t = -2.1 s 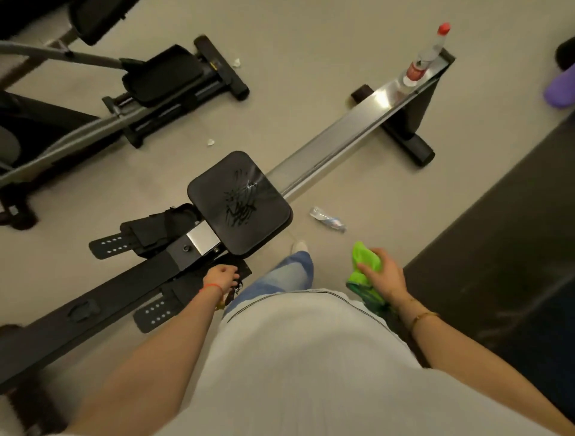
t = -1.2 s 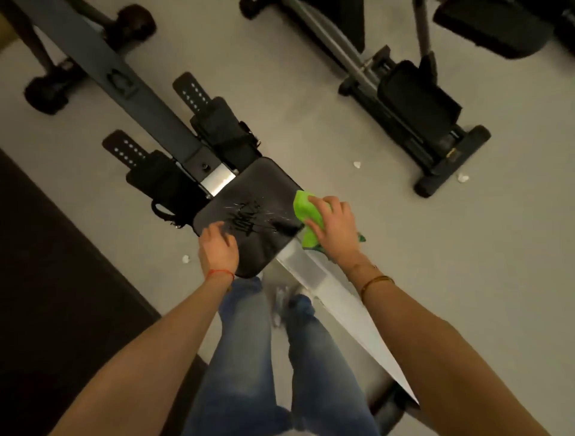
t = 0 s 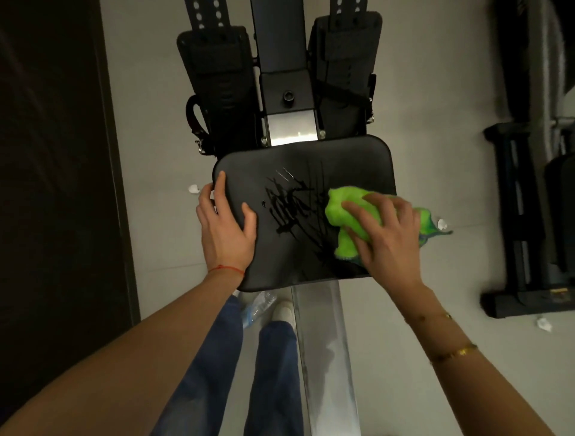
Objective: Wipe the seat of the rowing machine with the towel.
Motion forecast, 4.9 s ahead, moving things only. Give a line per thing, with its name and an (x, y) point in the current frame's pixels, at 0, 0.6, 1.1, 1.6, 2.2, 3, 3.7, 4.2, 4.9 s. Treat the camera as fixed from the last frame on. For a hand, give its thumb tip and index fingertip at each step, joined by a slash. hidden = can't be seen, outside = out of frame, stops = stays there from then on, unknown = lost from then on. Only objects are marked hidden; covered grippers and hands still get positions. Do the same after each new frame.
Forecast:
green towel: (370, 222) (363, 217) (359, 211) (354, 215) (355, 189) (360, 250) (356, 164) (340, 169) (327, 239)
right hand: (352, 223)/(350, 200) (353, 221)/(342, 194) (342, 209)/(338, 186) (342, 217)/(329, 190) (337, 190)/(332, 164) (347, 257)/(334, 228) (336, 161)/(337, 137) (324, 170)/(315, 142) (316, 256)/(299, 223)

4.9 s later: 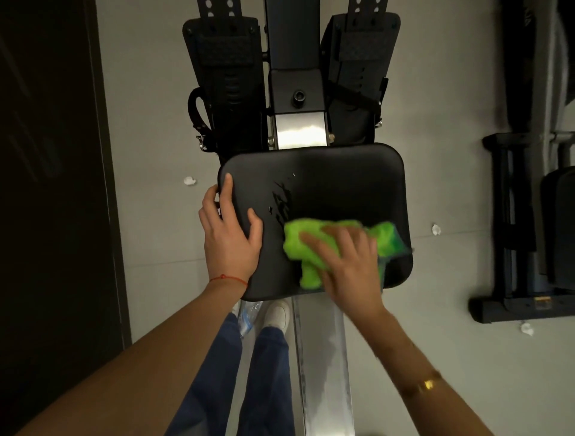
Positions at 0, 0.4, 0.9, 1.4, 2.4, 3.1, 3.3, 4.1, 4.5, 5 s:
green towel: (334, 250) (338, 248) (363, 249) (361, 229) (317, 247) (313, 208) (305, 185) (291, 202) (261, 172) (278, 215)
left hand: (248, 209)/(225, 176) (249, 210)/(226, 177) (250, 210)/(226, 177) (250, 209)/(226, 177) (249, 209)/(225, 177) (246, 208)/(224, 176) (247, 208)/(224, 176) (228, 225)/(217, 206) (226, 228)/(217, 206) (225, 231)/(216, 207)
right hand: (322, 266)/(307, 232) (328, 262)/(312, 228) (349, 258)/(337, 227) (347, 241)/(337, 205) (301, 259)/(287, 228) (298, 214)/(286, 184) (289, 193)/(281, 161) (270, 204)/(263, 178) (239, 173)/(231, 150) (264, 222)/(250, 194)

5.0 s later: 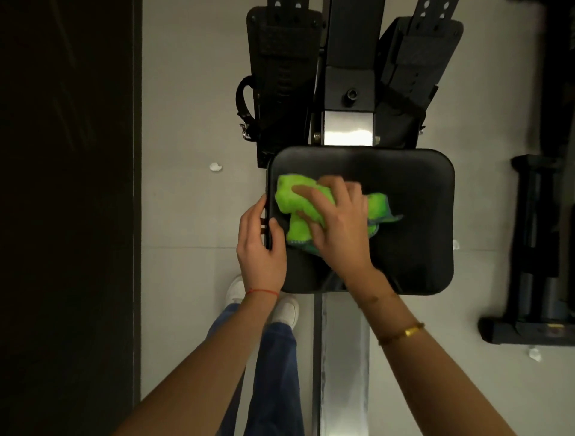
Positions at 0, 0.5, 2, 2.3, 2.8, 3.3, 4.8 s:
green towel: (325, 211) (328, 253) (332, 271) (366, 217) (406, 249) (410, 220) (421, 259)
left hand: (271, 221)/(264, 196) (269, 219)/(264, 197) (280, 169)/(269, 147) (280, 168)/(269, 150) stops
right hand: (309, 217)/(300, 187) (315, 258)/(305, 230) (318, 280)/(308, 247) (352, 227)/(346, 189) (392, 250)/(391, 215) (394, 221)/(395, 188) (406, 266)/(401, 231)

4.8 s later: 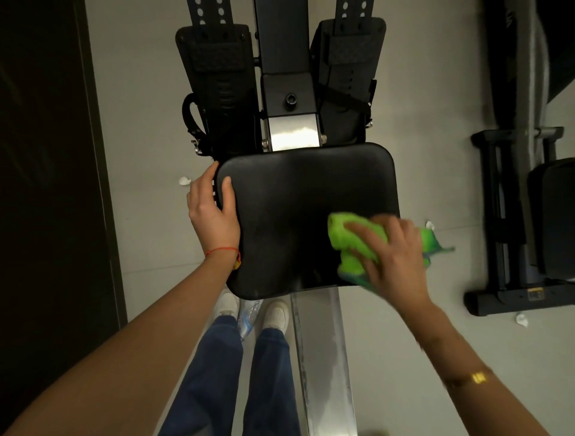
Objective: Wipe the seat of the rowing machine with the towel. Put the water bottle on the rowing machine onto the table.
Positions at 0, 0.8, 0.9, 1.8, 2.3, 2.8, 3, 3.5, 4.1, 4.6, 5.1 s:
green towel: (373, 247) (320, 181) (311, 169) (358, 234) (297, 244) (357, 332) (333, 366) (322, 383) (327, 385) stops
left hand: (226, 178)/(216, 164) (224, 178)/(215, 164) (225, 179)/(217, 165) (225, 178)/(216, 164) (223, 179)/(216, 165) (227, 221)/(220, 201) (238, 317)/(241, 298) (220, 432)/(222, 423) outside outside outside
right hand: (361, 256)/(351, 223) (296, 178)/(296, 151) (289, 164)/(290, 137) (345, 232)/(339, 203) (276, 248)/(272, 223) (352, 339)/(370, 311) (332, 382)/(351, 355) outside outside outside outside

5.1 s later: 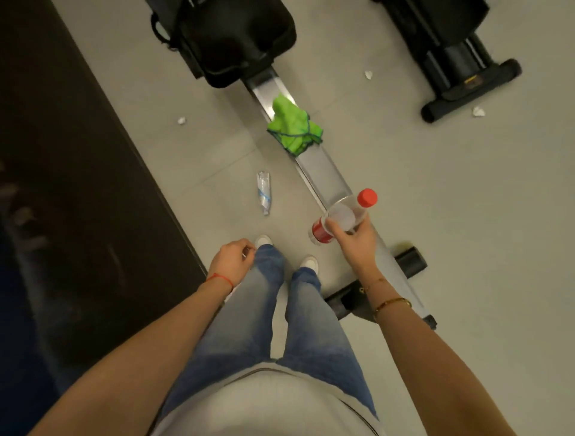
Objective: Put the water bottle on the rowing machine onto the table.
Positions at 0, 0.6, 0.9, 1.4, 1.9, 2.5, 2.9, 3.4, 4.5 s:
water bottle with red cap and red label: (340, 218) (276, 192) (284, 188) (272, 190) (301, 213) (337, 289) (287, 419) outside outside
clear water bottle with pale cap and blue label: (264, 192) (264, 192) (263, 191) (238, 193) (195, 236) (220, 189) (288, 232) (386, 381) outside
left hand: (251, 250)/(253, 250) (234, 210)/(241, 201) (252, 201)/(259, 197) (243, 199)/(235, 193) (212, 224)/(201, 228) (243, 194)/(231, 190) (302, 259)/(298, 244) (385, 422)/(385, 388) outside
right hand: (328, 221)/(345, 210) (267, 196)/(276, 190) (277, 191)/(283, 185) (263, 183)/(269, 182) (283, 199)/(292, 205) (335, 264)/(348, 272) (306, 401)/(303, 407) outside outside

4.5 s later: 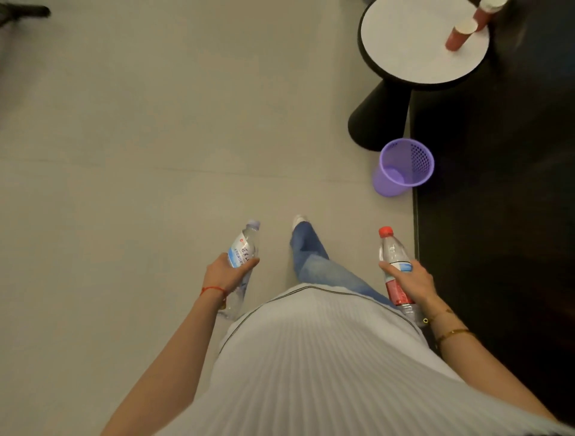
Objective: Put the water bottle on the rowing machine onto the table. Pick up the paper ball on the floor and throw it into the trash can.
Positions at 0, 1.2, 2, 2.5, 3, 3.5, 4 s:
water bottle with red cap and red label: (399, 275) (353, 91) outside outside (452, 9) stops
clear water bottle with pale cap and blue label: (239, 268) (264, 10) outside outside outside stops
left hand: (257, 257)/(243, 263) (277, 8)/(263, 13) outside outside outside outside outside
right hand: (380, 264)/(396, 265) (345, 69)/(356, 87) outside outside outside/(460, 7) (414, 4)/(415, 16) (306, 42)/(305, 49)

